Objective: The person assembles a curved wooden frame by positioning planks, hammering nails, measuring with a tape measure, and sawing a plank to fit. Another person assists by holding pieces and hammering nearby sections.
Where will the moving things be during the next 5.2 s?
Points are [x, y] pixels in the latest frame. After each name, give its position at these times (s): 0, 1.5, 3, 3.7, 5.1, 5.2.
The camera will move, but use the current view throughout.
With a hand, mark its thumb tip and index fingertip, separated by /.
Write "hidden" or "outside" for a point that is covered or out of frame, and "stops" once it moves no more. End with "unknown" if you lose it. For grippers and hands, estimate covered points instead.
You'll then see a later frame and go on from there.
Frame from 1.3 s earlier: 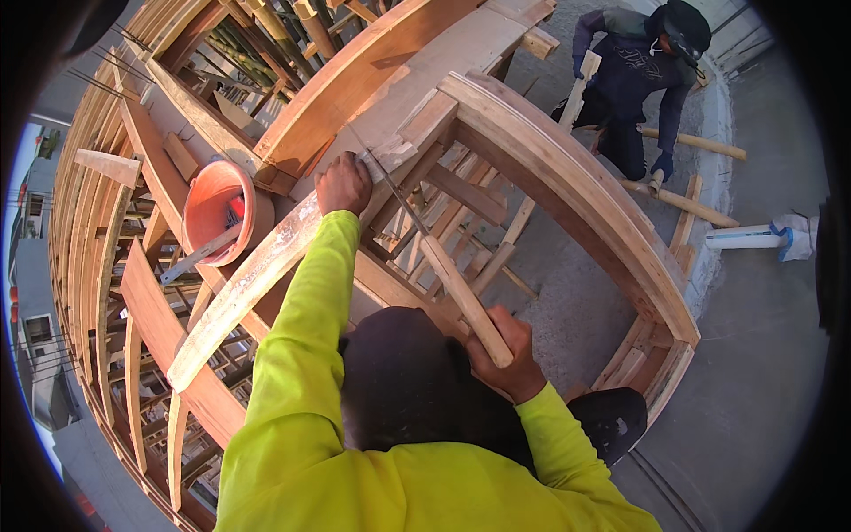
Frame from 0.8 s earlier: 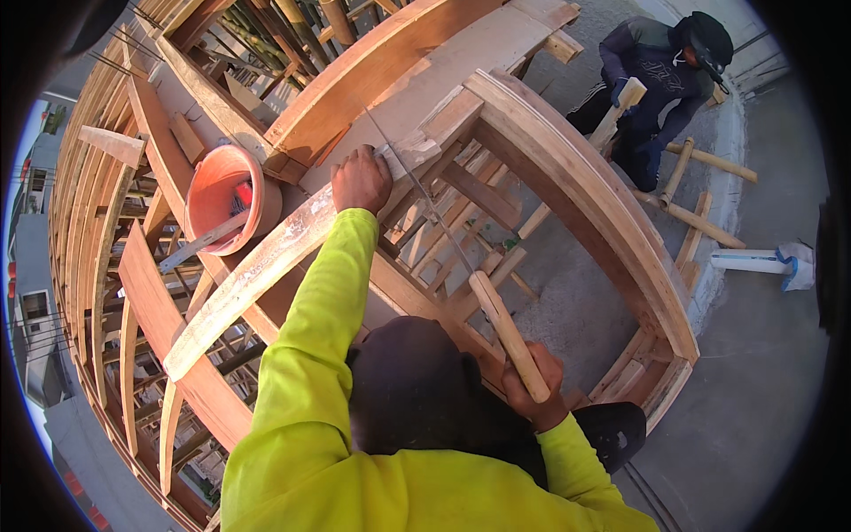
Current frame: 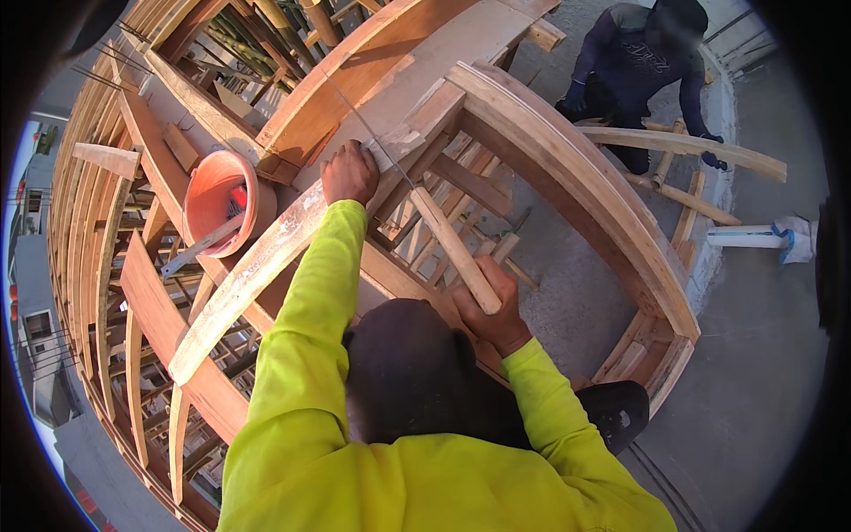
hand saw with wooden handle: [410, 184] [462, 242] [442, 206] [438, 189] [478, 249] [491, 266]
left hand: [367, 151]/[357, 152] [365, 152]/[357, 153] [360, 152]/[353, 150] [357, 152]/[348, 152] [374, 169]/[353, 144] [379, 185]/[353, 149]
right hand: [472, 304]/[478, 295] [506, 345]/[509, 334] [484, 325]/[488, 311] [482, 307]/[482, 300] [502, 333]/[507, 328] [504, 339]/[510, 333]

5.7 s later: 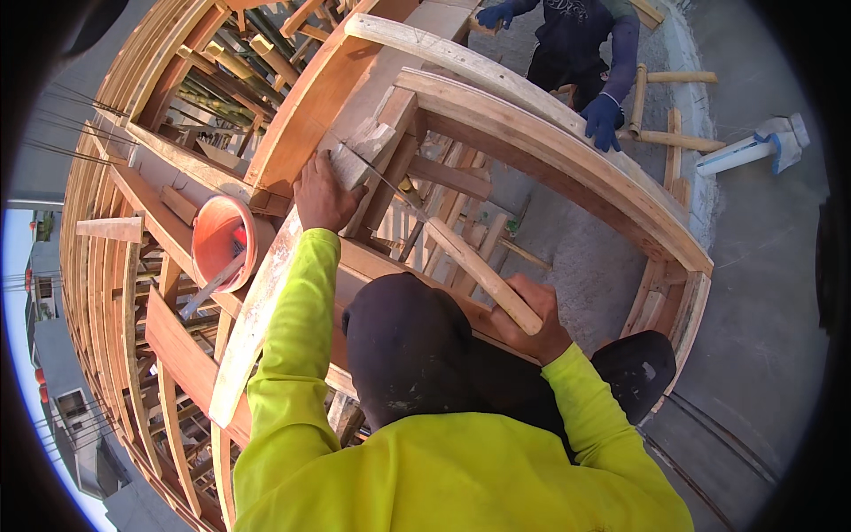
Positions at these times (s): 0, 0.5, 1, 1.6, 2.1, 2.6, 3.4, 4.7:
hand saw with wooden handle: [425, 218] [469, 276] [457, 253] [530, 253] [308, 150] [309, 165] [299, 168] [299, 168]
pale plank with white stains: [277, 266] [293, 284] [304, 298] [305, 306] [311, 320] [324, 315] [486, 212] [512, 310]
left hand: [358, 190]/[325, 158] [390, 214]/[357, 176] [404, 230]/[372, 188] [403, 230]/[372, 192] [384, 284]/[345, 245] [326, 351]/[297, 311] [443, 257]/[486, 165] [551, 331]/[550, 316]
right hand: [511, 334]/[517, 324] [538, 367]/[542, 357] [540, 363]/[542, 353] [576, 352]/[579, 343] [367, 196]/[355, 181] [365, 212]/[341, 199] [598, 247]/[601, 178] [636, 367]/[626, 335]

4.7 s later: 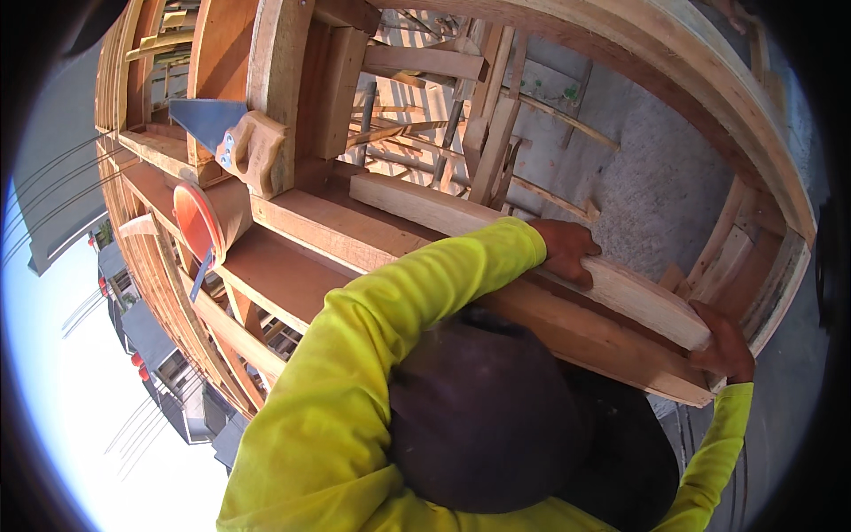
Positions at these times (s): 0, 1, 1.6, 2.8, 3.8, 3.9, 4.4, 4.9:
pale plank with white stains: [532, 242] [590, 268] [595, 267] [540, 236] [546, 252] [539, 248] [549, 211] [556, 222]
left hand: [581, 286]/[589, 251] [542, 262]/[552, 226] [524, 258]/[535, 215] [441, 201]/[444, 185] [421, 218]/[438, 185] [418, 215]/[436, 182] [407, 183]/[426, 162] [432, 201]/[445, 175]
right hand: [690, 358]/[691, 302] [632, 298]/[631, 277] [611, 328]/[626, 300] [637, 293]/[629, 270] [620, 298]/[628, 274] [634, 296]/[647, 265] [631, 453]/[634, 450] [757, 365]/[763, 358]

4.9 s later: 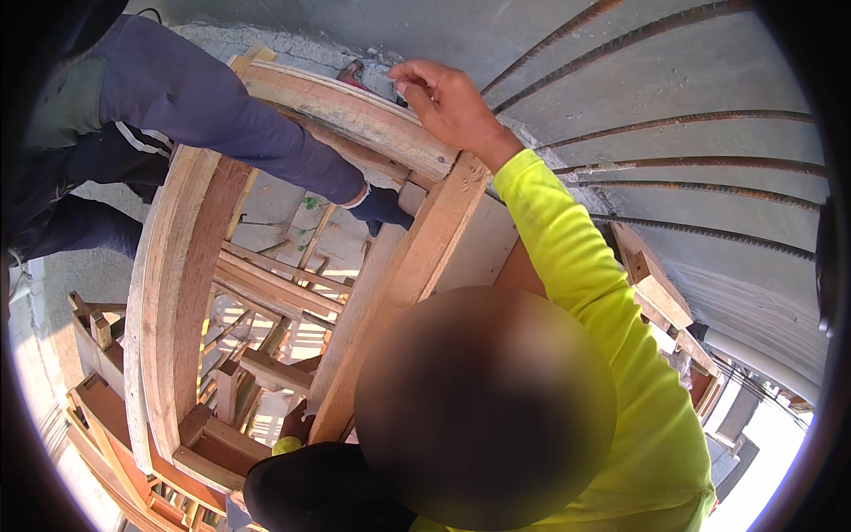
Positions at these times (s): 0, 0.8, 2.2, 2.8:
pale plank with white stains: [356, 306] [364, 328] [334, 396] [349, 356]
claw hammer with red handle: [356, 77] [393, 20] [287, 447] [257, 346]
left hand: [314, 417]/[303, 399] [330, 413]/[317, 399] [347, 360]/[351, 356] [325, 402]/[325, 395]
right hand: [405, 88]/[396, 76] [399, 36]/[401, 29] [290, 427]/[291, 451] [272, 349]/[257, 341]

